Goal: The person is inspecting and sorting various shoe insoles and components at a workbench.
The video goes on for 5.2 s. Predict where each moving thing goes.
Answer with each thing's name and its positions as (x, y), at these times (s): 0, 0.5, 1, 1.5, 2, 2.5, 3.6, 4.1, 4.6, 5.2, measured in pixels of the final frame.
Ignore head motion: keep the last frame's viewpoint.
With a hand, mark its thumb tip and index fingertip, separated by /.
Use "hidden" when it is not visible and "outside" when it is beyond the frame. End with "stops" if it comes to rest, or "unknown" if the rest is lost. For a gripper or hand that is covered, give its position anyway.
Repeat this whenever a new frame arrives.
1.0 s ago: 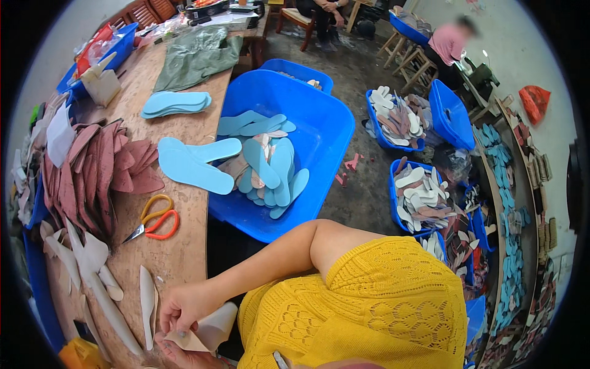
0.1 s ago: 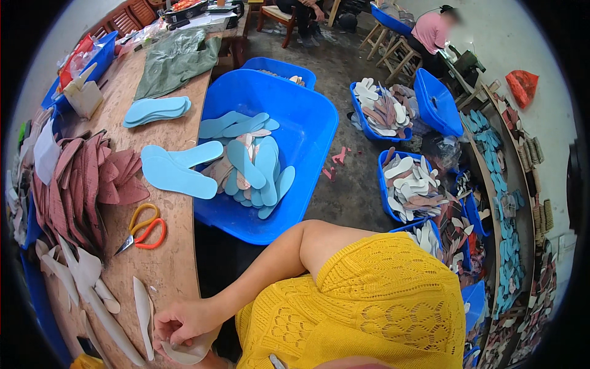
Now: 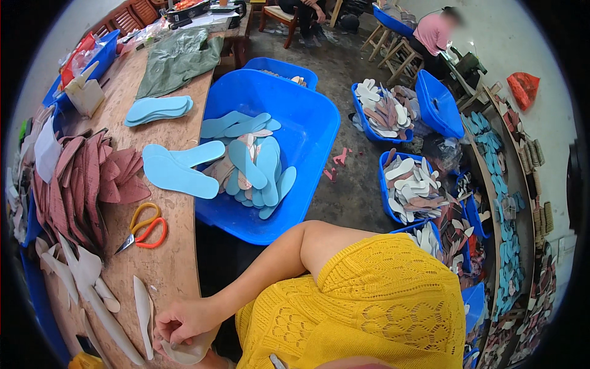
beige insole cover with peel-off backing: (189, 350) (189, 349) (187, 350) (188, 347) (168, 345) (171, 346) (184, 352) (190, 352) (194, 350) (193, 355)
left hand: (160, 341)/(155, 328) (162, 348)/(156, 336) (160, 346)/(153, 333) (161, 346)/(153, 334) (159, 352)/(150, 339) (162, 366)/(150, 352) outside outside (177, 366)/(156, 361) outside
right hand: (176, 343)/(172, 339) (173, 339)/(167, 333) (178, 343)/(178, 339) (182, 348)/(183, 345) (183, 343)/(178, 344) (207, 355)/(197, 357) (219, 351)/(209, 357) (226, 345)/(223, 350) (228, 341)/(225, 346) (226, 330)/(227, 334)

